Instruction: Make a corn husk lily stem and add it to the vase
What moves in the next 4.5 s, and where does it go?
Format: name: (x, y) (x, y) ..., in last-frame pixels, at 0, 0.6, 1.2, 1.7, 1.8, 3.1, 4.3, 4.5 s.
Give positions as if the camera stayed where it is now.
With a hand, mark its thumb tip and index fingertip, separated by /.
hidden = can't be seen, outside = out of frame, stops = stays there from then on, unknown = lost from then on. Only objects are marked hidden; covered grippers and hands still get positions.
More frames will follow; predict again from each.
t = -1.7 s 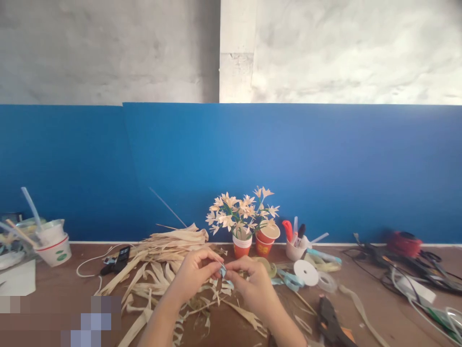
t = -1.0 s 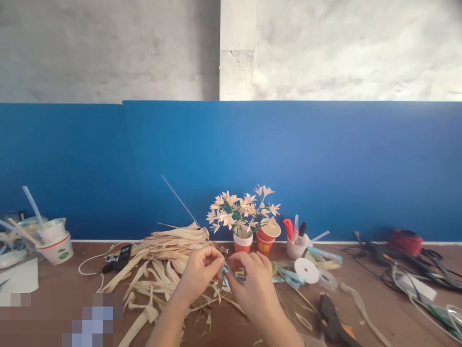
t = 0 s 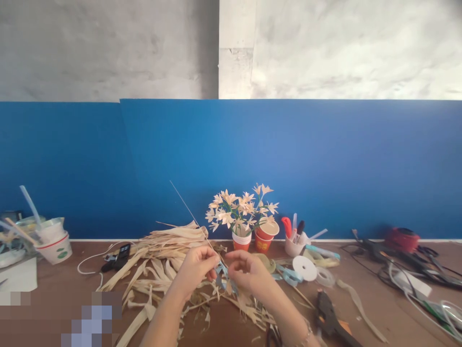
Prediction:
light blue ribbon: (224, 275) (224, 277) (224, 279) (225, 277) (224, 276) (228, 277) (229, 283) (229, 281)
left hand: (222, 257)/(219, 264) (223, 260)/(220, 266) (224, 258)/(221, 264) (226, 268)/(223, 276) (226, 265)/(224, 273) (231, 262)/(225, 263) (229, 259)/(226, 265) (230, 264)/(227, 263)
right hand: (230, 275)/(226, 259) (229, 279)/(222, 257) (229, 267)/(224, 273) (226, 282)/(227, 285) (222, 279)/(224, 275) (235, 264)/(230, 270) (234, 265)/(231, 271) (229, 270)/(230, 275)

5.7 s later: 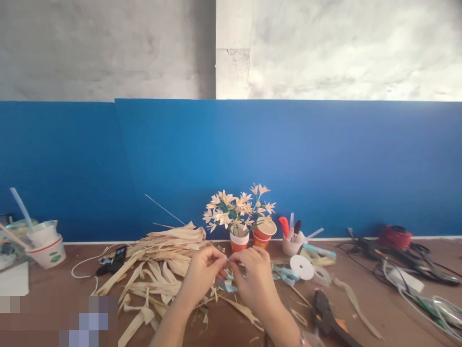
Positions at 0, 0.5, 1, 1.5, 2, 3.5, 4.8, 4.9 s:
right hand: (235, 262)/(230, 266) (231, 275)/(228, 273) (231, 268)/(227, 270) (231, 267)/(229, 276) (231, 273)/(228, 279) (235, 258)/(231, 266) (228, 272)/(228, 277) (227, 272)/(227, 279)

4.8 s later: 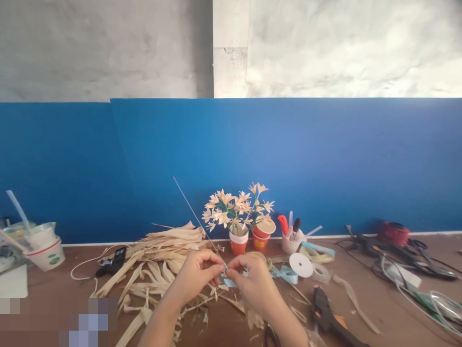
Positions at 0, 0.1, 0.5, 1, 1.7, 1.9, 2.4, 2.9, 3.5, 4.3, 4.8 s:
wire stem with corn husk lily flowers: (219, 255) (219, 257) (218, 255) (218, 252) (217, 256) (218, 256) (217, 260) (214, 264) (213, 269) (213, 264) (214, 259)
small corn husk flower sprig: hidden hidden hidden hidden hidden hidden hidden hidden (247, 273) (240, 267) (227, 293)
left hand: (227, 267)/(223, 269) (227, 266)/(222, 269) (229, 268)/(220, 269) (229, 262)/(222, 268) (224, 266)/(220, 266) (223, 264)/(220, 267) (226, 269)/(220, 273) (222, 268)/(216, 271) (218, 278)/(212, 279) (218, 268)/(213, 272) (219, 264)/(213, 268)
right hand: (227, 271)/(227, 276) (227, 271)/(227, 278) (227, 269)/(228, 275) (232, 258)/(229, 265) (222, 267)/(225, 275) (223, 267)/(226, 276) (227, 275)/(224, 287) (247, 252)/(243, 256) (248, 274)/(242, 277) (237, 264)/(235, 266) (225, 277)/(225, 276)

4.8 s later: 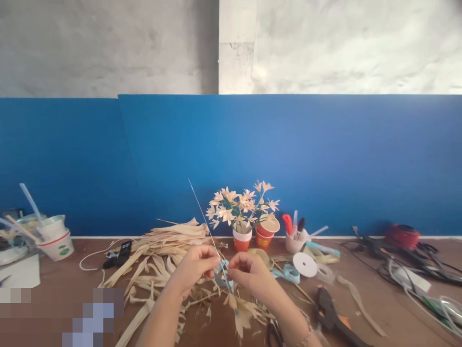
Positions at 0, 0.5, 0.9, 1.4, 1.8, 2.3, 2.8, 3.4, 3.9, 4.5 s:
wire stem with corn husk lily flowers: (218, 255) (221, 254) (222, 253) (220, 252) (221, 253) (221, 255) (222, 250) (225, 250) (223, 253) (225, 248)
light blue ribbon: (224, 274) (225, 275) (230, 273) (227, 277) (229, 278) (227, 274) (229, 278) (231, 278) (232, 281) (233, 274)
left hand: (223, 260)/(217, 264) (226, 260)/(222, 265) (227, 256)/(225, 262) (227, 253)/(224, 261) (230, 258)/(224, 262) (229, 263)/(222, 267) (230, 260)/(230, 259) (231, 258)/(228, 258) (230, 260)/(225, 264) (232, 259)/(227, 264)
right hand: (228, 273)/(229, 273) (229, 274)/(229, 275) (232, 268)/(228, 262) (232, 259)/(229, 267) (227, 264)/(226, 273) (225, 272)/(224, 280) (235, 261)/(230, 267) (231, 264)/(232, 271) (227, 267)/(231, 274) (236, 259)/(233, 265)

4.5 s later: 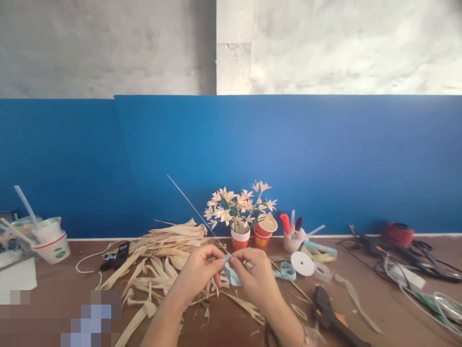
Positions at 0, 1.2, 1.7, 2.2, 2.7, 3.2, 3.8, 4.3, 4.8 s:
wire stem with corn husk lily flowers: (223, 248) (222, 250) (221, 255) (216, 259) (220, 253) stops
light blue ribbon: (231, 274) (228, 274) (222, 284) (220, 293) (231, 286) (231, 286) (232, 274) (229, 265) (226, 263)
right hand: (233, 259)/(231, 265) (228, 257)/(228, 262) (228, 263)/(229, 279) (229, 275)/(228, 284) (232, 262)/(229, 268) (235, 257)/(232, 265) (235, 256)/(233, 264) (230, 270)/(232, 277) (227, 267)/(226, 257)

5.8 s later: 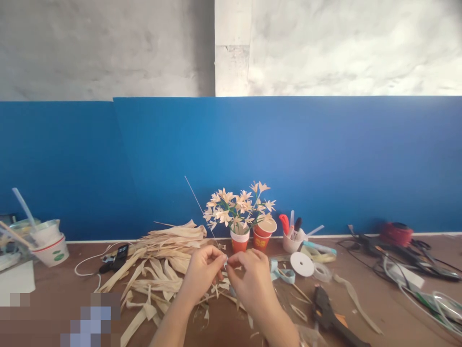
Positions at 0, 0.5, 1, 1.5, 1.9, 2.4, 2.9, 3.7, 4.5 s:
wire stem with corn husk lily flowers: (221, 252) (222, 251) (218, 253) (222, 256) (219, 255) (212, 268) (212, 266) (218, 260) (220, 257)
light blue ribbon: (227, 271) (229, 276) (224, 264) (233, 285) (230, 273) (234, 280) stops
small corn husk flower sprig: hidden hidden hidden (241, 296) (235, 304) (226, 315) (227, 308) (238, 303) (242, 299)
small corn husk flower sprig: hidden hidden hidden hidden hidden hidden hidden (247, 250) (242, 262)
left hand: (228, 254)/(225, 262) (228, 257)/(223, 260) (225, 258)/(221, 261) (229, 261)/(224, 265) (229, 262)/(225, 262) (219, 271)/(212, 275) (217, 264)/(211, 268) (224, 258)/(217, 264) (225, 256)/(221, 261)
right hand: (232, 265)/(228, 267) (237, 259)/(232, 265) (230, 267)/(228, 270) (228, 277)/(228, 275) (230, 271)/(230, 276) (251, 256)/(246, 257) (252, 271)/(248, 269) (240, 255)/(241, 254) (232, 264)/(233, 266)

